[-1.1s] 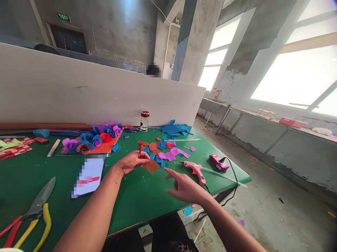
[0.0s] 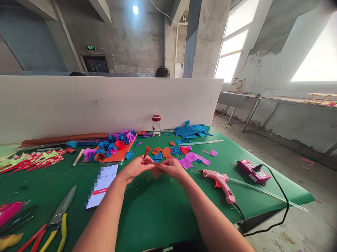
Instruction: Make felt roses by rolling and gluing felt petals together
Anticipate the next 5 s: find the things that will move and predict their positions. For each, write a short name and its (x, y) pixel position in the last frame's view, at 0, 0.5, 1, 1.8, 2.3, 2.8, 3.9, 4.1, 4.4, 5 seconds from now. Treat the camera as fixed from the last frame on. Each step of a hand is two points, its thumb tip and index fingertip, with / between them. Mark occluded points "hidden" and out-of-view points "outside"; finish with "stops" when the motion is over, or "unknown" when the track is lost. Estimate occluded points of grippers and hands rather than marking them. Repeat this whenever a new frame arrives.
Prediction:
brown felt rose on a stem: (148, 150) (151, 145) (153, 141) (155, 141) (158, 144) (162, 150) (163, 150) (166, 151) (163, 148) (162, 147)
brown felt petal: (157, 171) (166, 153) (168, 151) (171, 147) (171, 147) (169, 149) (168, 147) (170, 145) (168, 147) (168, 147)
left hand: (153, 167)/(152, 166) (155, 158)/(155, 159) (155, 153)/(155, 153) (159, 155)/(156, 157) (164, 158)/(160, 158) (167, 161)/(163, 161) stops
right hand: (161, 167)/(164, 173) (169, 153)/(170, 161) (172, 151)/(172, 157) (175, 148)/(173, 153) (174, 147)/(170, 154) (172, 149)/(166, 152) (171, 148)/(165, 152) (173, 147)/(167, 150) (172, 148)/(167, 150) (172, 148)/(166, 153)

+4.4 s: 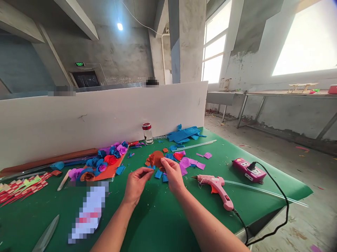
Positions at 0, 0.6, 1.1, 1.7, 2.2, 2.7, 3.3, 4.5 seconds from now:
left hand: (155, 172)/(154, 172) (156, 172)/(153, 172) (157, 173)/(154, 172) (157, 173)/(154, 172) (157, 173)/(155, 173) (156, 172)/(153, 173) (149, 169)/(150, 166) (150, 169)/(152, 165)
right hand: (161, 159)/(157, 162) (161, 159)/(157, 164) (160, 160)/(156, 164) (159, 160)/(155, 167) (160, 160)/(157, 167) (152, 169)/(152, 165) (153, 168)/(154, 166) (151, 173)/(153, 169)

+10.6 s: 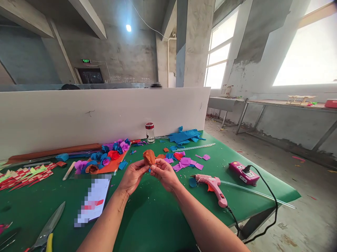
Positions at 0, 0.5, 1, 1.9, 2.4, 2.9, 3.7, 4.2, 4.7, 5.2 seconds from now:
brown felt rose on a stem: (149, 157) (149, 157) (146, 159) (145, 162) (143, 163) (144, 163) (144, 162) (144, 161) (145, 161) (153, 168)
left hand: (150, 166)/(153, 159) (149, 166)/(151, 159) (149, 165)/(151, 162) (149, 167)/(149, 164) (148, 168)/(149, 165) (149, 167)/(150, 164) (149, 167)/(151, 164) (150, 168)/(151, 166) (149, 168)/(150, 167) (157, 177)/(158, 175)
right hand: (152, 167)/(155, 163) (153, 166)/(154, 161) (152, 168)/(152, 164) (151, 170)/(152, 166) (150, 170)/(152, 168) (151, 170)/(151, 168) (151, 169)/(152, 167) (151, 170)/(152, 168) (152, 169)/(152, 167) (162, 157)/(156, 168)

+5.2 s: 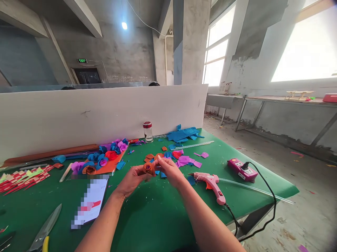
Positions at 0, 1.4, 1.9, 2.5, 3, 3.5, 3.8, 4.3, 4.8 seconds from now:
pink hot glue gun: (211, 181) (212, 182) (203, 170) (187, 170) (196, 164) (208, 158) (197, 166) (180, 178) (178, 179)
brown felt rose on a stem: (150, 168) (144, 163) (142, 162) (153, 170) (151, 161) (162, 155) (154, 159) (148, 173) (149, 174)
left hand: (154, 176)/(155, 174) (149, 168)/(151, 164) (148, 167)/(149, 165) (157, 177)/(159, 174) (159, 168)/(159, 165) (169, 153)/(165, 152) (161, 166)/(161, 165) (153, 179)/(153, 177) (155, 180)/(154, 178)
right hand: (158, 157)/(152, 167) (212, 185)/(221, 193) (206, 173)/(204, 178) (190, 175)/(184, 174) (198, 169)/(191, 169) (210, 164)/(201, 165) (200, 174)/(192, 175) (182, 190)/(179, 180) (180, 193)/(178, 180)

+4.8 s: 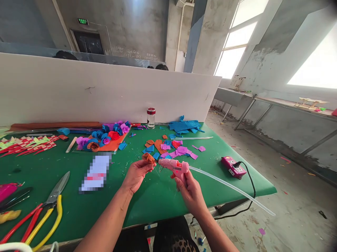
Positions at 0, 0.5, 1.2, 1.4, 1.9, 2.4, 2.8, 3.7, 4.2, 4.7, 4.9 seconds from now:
right hand: (176, 179)/(175, 168) (176, 180)/(175, 169) (178, 179)/(175, 173) (178, 179)/(175, 174) (178, 179)/(175, 174) (178, 179)/(176, 179) (178, 179)/(176, 179) (178, 181)/(175, 175) stops

